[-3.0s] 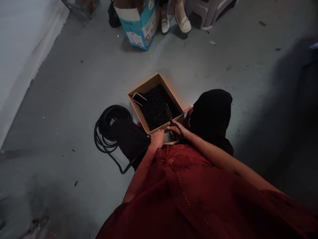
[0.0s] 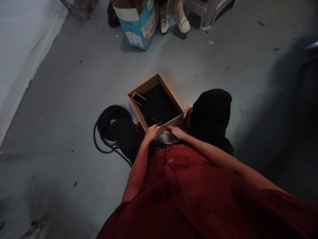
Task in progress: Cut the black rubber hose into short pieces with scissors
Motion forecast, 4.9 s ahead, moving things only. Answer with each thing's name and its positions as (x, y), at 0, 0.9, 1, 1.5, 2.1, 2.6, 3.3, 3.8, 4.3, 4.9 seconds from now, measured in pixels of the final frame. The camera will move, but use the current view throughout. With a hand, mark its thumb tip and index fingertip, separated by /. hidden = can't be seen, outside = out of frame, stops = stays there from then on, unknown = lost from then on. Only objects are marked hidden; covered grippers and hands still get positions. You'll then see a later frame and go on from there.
large black scissors: (165, 128) (171, 122) (170, 122) (172, 120) (169, 123) (166, 127) stops
black rubber hose: (157, 126) (164, 130) (165, 131) (167, 132) (155, 124) stops
left hand: (159, 127)/(160, 127) (164, 132)/(163, 125) (165, 132)/(164, 126) (167, 133)/(167, 138) (155, 126)/(157, 129) (155, 126)/(156, 126) (156, 127)/(157, 124) (157, 127)/(158, 127) stops
right hand: (165, 133)/(167, 132) (166, 128)/(168, 125) (166, 130)/(168, 126) (169, 128)/(169, 124) (165, 129)/(167, 127) (163, 134)/(164, 130) (164, 134)/(165, 131) (166, 133)/(167, 132) stops

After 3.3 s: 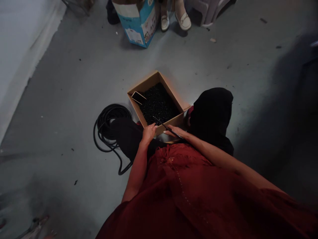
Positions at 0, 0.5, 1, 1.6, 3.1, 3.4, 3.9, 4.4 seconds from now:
black rubber hose: (155, 124) (156, 125) (156, 124) (156, 125) (153, 124) (153, 125) (147, 120) (157, 124)
left hand: (156, 126)/(157, 124) (157, 126)/(158, 126) (157, 126)/(158, 128) (156, 127)/(157, 128) (156, 126)/(156, 126) (155, 129)/(156, 125) (148, 123)/(148, 120) (157, 123)/(158, 124)

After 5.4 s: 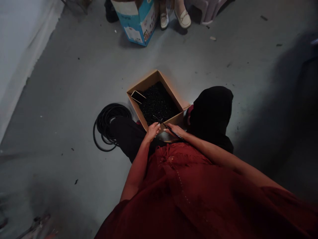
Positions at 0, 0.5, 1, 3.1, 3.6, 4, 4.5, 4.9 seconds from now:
large black scissors: (165, 125) (165, 124) (167, 121) hidden (149, 62) (151, 63) (151, 74) (149, 82)
black rubber hose: (160, 123) (160, 125) (161, 127) (137, 74) (146, 73) (146, 78) (137, 80) (137, 80)
left hand: (160, 124)/(161, 127) (161, 126)/(162, 125) (161, 130)/(162, 126) (137, 74)/(137, 71) (148, 80)/(147, 71) (148, 80)/(149, 79) (136, 79)/(138, 78) (137, 81)/(138, 79)

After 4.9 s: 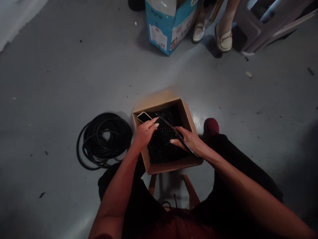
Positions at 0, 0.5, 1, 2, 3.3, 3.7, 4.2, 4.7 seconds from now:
large black scissors: (175, 131) (174, 131) (175, 132) (173, 134) (176, 141) (177, 142) (177, 143) (181, 140)
black rubber hose: (157, 121) (160, 125) (162, 125) (162, 128) (165, 137) (166, 137) (166, 137) (168, 134)
left hand: (157, 124)/(158, 118) (160, 128)/(163, 122) (161, 128)/(165, 122) (162, 130)/(165, 128) (165, 137)/(164, 144) (166, 138)/(164, 144) (166, 139)/(165, 144) (169, 137)/(168, 140)
right hand: (171, 140)/(172, 131) (170, 143)/(170, 131) (169, 144)/(169, 132) (170, 139)/(172, 139) (175, 146)/(179, 145) (176, 146)/(180, 145) (177, 148)/(181, 145) (178, 143)/(182, 142)

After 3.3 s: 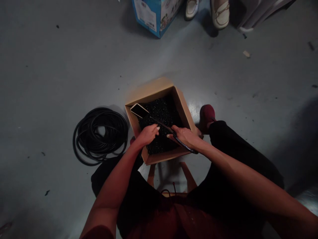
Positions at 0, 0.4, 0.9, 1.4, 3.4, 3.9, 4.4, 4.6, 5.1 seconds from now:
large black scissors: (170, 131) (171, 131) (172, 132) (175, 129) (171, 115) (171, 112) (172, 110) (174, 109) (180, 105)
black rubber hose: (158, 127) (159, 127) (160, 127) (161, 124) (166, 132) (166, 129) (167, 128) (166, 122) (151, 102)
brown cardboard box of hose pieces: (160, 122) (160, 122) (160, 122) (160, 122) hidden hidden (158, 103) stops
right hand: (169, 135)/(173, 134) (170, 136)/(174, 134) (171, 137)/(175, 135) (172, 132)/(177, 131) (168, 128)/(166, 121) (167, 125)/(166, 118) (167, 119)/(167, 113) (168, 118)/(168, 112) (169, 106)/(170, 102)

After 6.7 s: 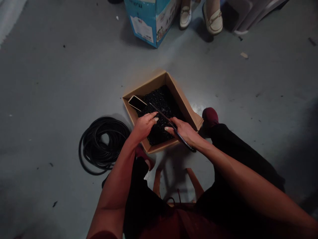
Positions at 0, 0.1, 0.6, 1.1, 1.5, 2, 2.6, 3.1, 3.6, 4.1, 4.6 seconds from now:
large black scissors: (171, 123) (171, 124) (170, 126) (172, 130) (182, 116) (182, 111) (190, 104) (190, 106) (174, 118) (174, 121) (174, 121)
black rubber hose: (157, 116) (157, 116) (157, 119) (157, 122) (159, 118) (170, 123) (173, 129) (171, 117) (153, 108) (157, 111) (157, 114)
left hand: (156, 118)/(161, 114) (156, 119)/(160, 114) (157, 121)/(160, 117) (157, 123)/(160, 125) (163, 119)/(166, 121) (170, 127)/(172, 125) (177, 127)/(179, 127) (168, 121)/(170, 119) (154, 109)/(157, 110) (158, 112)/(160, 116) (157, 114)/(157, 121)
right hand: (166, 129)/(168, 127) (166, 129)/(169, 127) (167, 131)/(170, 131) (167, 132)/(171, 135) (172, 120)/(175, 119) (173, 121)/(175, 114) (180, 114)/(182, 107) (180, 110)/(182, 108) (168, 126)/(169, 119) (168, 128)/(168, 121) (169, 126)/(170, 127)

